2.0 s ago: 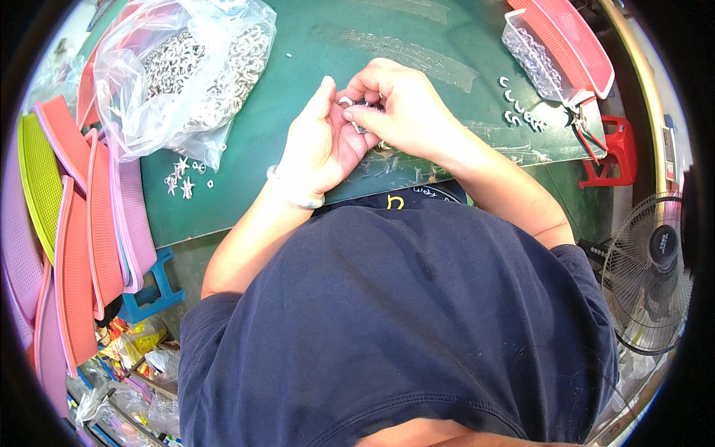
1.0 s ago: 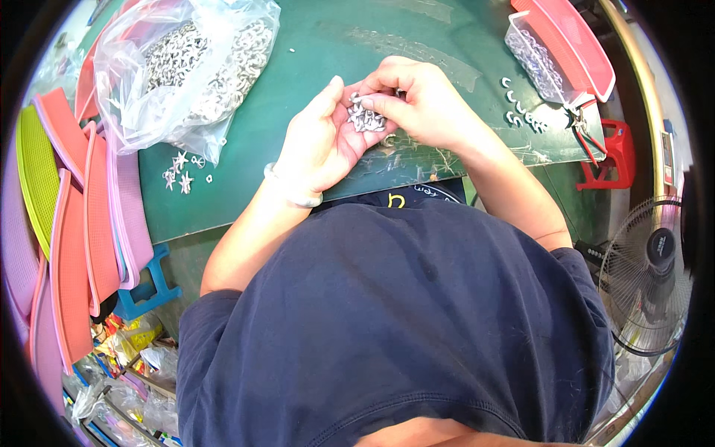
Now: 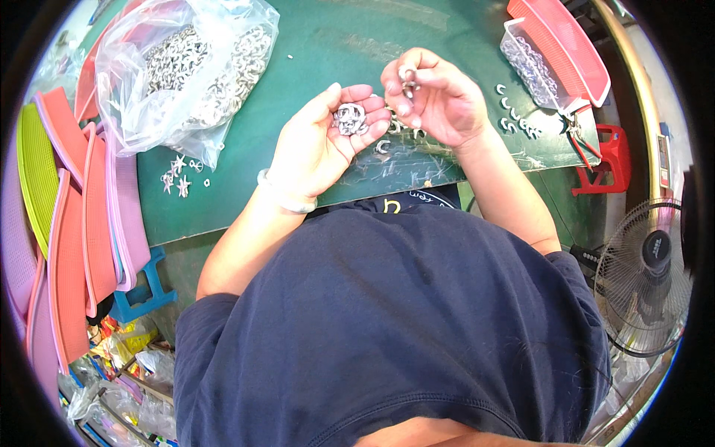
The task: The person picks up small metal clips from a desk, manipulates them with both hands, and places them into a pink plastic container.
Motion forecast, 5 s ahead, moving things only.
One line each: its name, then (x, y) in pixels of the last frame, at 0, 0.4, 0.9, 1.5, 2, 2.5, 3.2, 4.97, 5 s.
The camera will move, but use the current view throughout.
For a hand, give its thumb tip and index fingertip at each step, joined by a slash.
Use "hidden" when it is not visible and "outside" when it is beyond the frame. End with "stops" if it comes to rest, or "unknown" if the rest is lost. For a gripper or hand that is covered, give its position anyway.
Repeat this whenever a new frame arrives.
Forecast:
handful of small metal clips: (350, 118) (358, 121) (353, 133) (349, 129) (353, 122) (353, 122) (359, 123) (366, 137) (366, 137)
bunch of curved metal clips: (409, 87) (404, 95) (407, 97) (410, 99) (405, 97) (399, 95) (396, 104) (398, 95) (398, 95)
left hand: (334, 87)/(367, 93) (335, 89)/(374, 90) (353, 97)/(369, 109) (350, 97)/(363, 107) (347, 96)/(373, 95) (349, 116)/(370, 90) (366, 125)/(377, 88) (328, 73)/(391, 102) (329, 74)/(391, 102)
right hand: (418, 72)/(407, 73) (374, 106)/(360, 97) (372, 90)/(367, 96) (375, 104)/(363, 100) (399, 83)/(392, 82) (393, 99)/(369, 70) (371, 111)/(360, 106) (373, 108)/(368, 108) (375, 106)/(370, 107)

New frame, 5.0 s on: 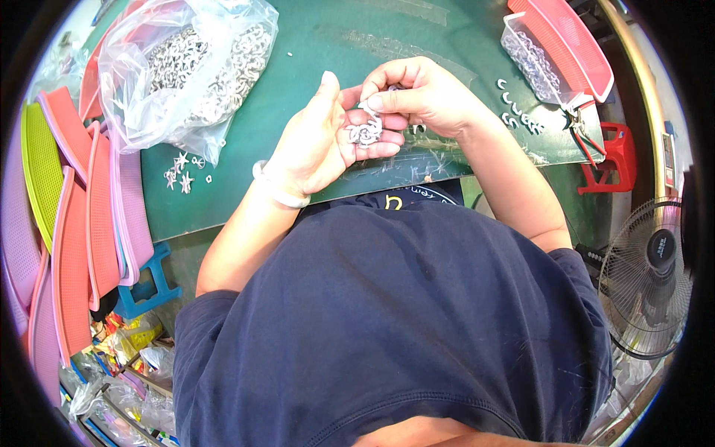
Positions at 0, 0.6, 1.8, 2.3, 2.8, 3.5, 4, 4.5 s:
bunch of curved metal clips: (395, 89) (406, 101) (405, 104) (405, 99) (412, 94) (404, 115) stops
left hand: (326, 70)/(389, 98) (340, 81)/(388, 98) (357, 106)/(374, 89) (352, 92)/(376, 108) (346, 86)/(380, 95) (360, 113)/(381, 96) (361, 117)/(380, 97) (373, 127)/(380, 98)
right hand: (373, 101)/(368, 102) (390, 124)/(370, 113) (379, 113)/(371, 103) (374, 112)/(369, 104) (404, 82)/(399, 83) (379, 131)/(374, 119) (381, 132)/(377, 126) (377, 119)/(376, 120)

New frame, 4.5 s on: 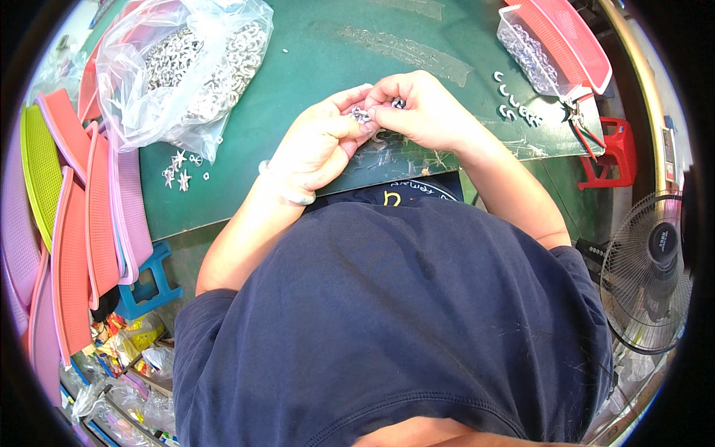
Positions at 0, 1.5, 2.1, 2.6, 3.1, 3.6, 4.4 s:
handful of small metal clips: (360, 115) (349, 103) (341, 109) (313, 123) (303, 115) (310, 110) (314, 98)
bunch of curved metal clips: (398, 104) (413, 98) (385, 97) (351, 111) (343, 92) (350, 104) (371, 110)
left hand: (368, 120)/(376, 92) (345, 103)/(359, 71) (325, 91)/(354, 73) (288, 103)/(323, 83) (277, 99)/(304, 78) (285, 94)/(316, 79) (300, 98)/(310, 70)
right hand: (373, 112)/(372, 114) (397, 69)/(390, 77) (357, 110)/(347, 101) (327, 127)/(325, 123) (341, 99)/(338, 96) (320, 118)/(311, 110) (336, 90)/(331, 91)

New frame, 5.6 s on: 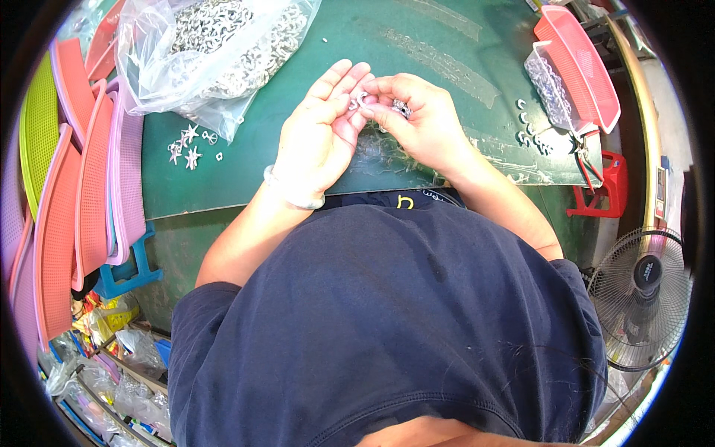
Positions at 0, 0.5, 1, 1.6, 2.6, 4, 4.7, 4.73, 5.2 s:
bunch of curved metal clips: (400, 108) (413, 103) (427, 98) (519, 78) hidden hidden hidden hidden hidden
small pile of C-shaped metal clips: (411, 124) (411, 124) (411, 124) (411, 124) (411, 124) (411, 124) (411, 124) (445, 129) (387, 140)
left hand: (341, 92)/(348, 64) (346, 96)/(348, 64) (237, 146)/(238, 114) (210, 155)/(211, 129) (384, 142)/(371, 113) (383, 126)/(383, 123) (400, 137)/(387, 124) (399, 146)/(384, 130) (396, 114)/(393, 117)
right hand: (370, 109)/(370, 93) (384, 89)/(373, 92) (437, 78)/(418, 78) (504, 44)/(497, 38) (427, 120)/(397, 76) (445, 99)/(443, 92) (446, 132)/(435, 107) (445, 134)/(434, 111) (447, 122)/(439, 117)

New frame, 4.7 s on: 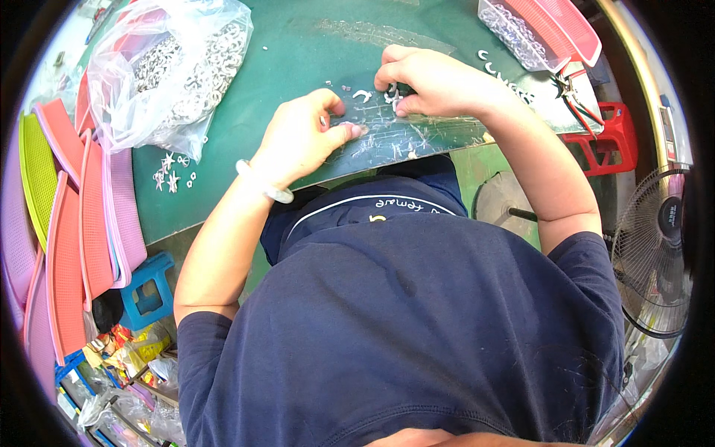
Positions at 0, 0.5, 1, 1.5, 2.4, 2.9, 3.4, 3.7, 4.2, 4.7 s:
small pile of C-shaped metal clips: (392, 98) (327, 124) (318, 120) (325, 128) (318, 116) (318, 114) (323, 115) (318, 115) (318, 114) (323, 128)
left hand: (353, 129)/(337, 117) (339, 98)/(337, 101) (320, 89)/(337, 91) (329, 94)/(340, 98) (288, 84)/(337, 85) (288, 86)/(325, 86) (296, 93)/(335, 89) (297, 91)/(330, 84) (303, 94)/(330, 88) (315, 99)/(334, 101)
right hand: (404, 106)/(386, 85) (402, 93)/(391, 90) (364, 98)/(363, 83) (348, 103)/(340, 86) (356, 88)/(344, 79) (336, 105)/(322, 96) (338, 103)/(337, 100) (353, 91)/(346, 81) (336, 109)/(334, 101) (338, 109)/(332, 97)

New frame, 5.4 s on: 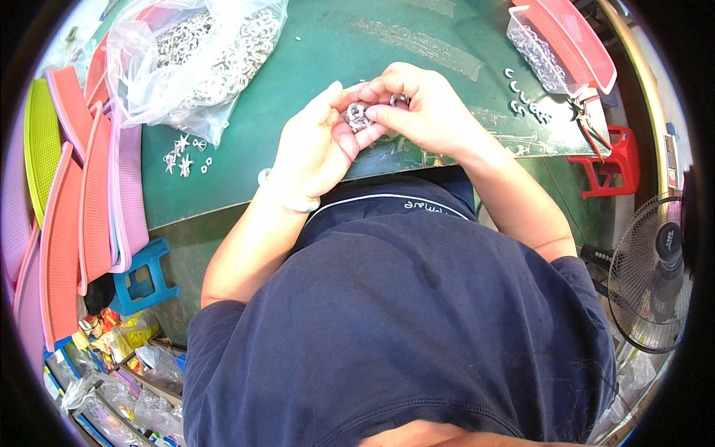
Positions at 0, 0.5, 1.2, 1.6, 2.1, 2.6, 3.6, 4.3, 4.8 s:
left hand: (334, 83)/(374, 88) (332, 86)/(371, 89) (335, 87)/(369, 89) (335, 85)/(366, 89) (333, 77)/(375, 84) (322, 77)/(365, 87) (327, 79)/(358, 81) (356, 97)/(365, 84) (356, 93)/(367, 93)
right hand: (374, 109)/(367, 100) (385, 100)/(381, 99) (365, 121)/(369, 113) (366, 118)/(371, 113) (387, 94)/(374, 87) (379, 107)/(374, 103) (373, 113)/(364, 105) (376, 114)/(369, 105) (380, 102)/(374, 98)

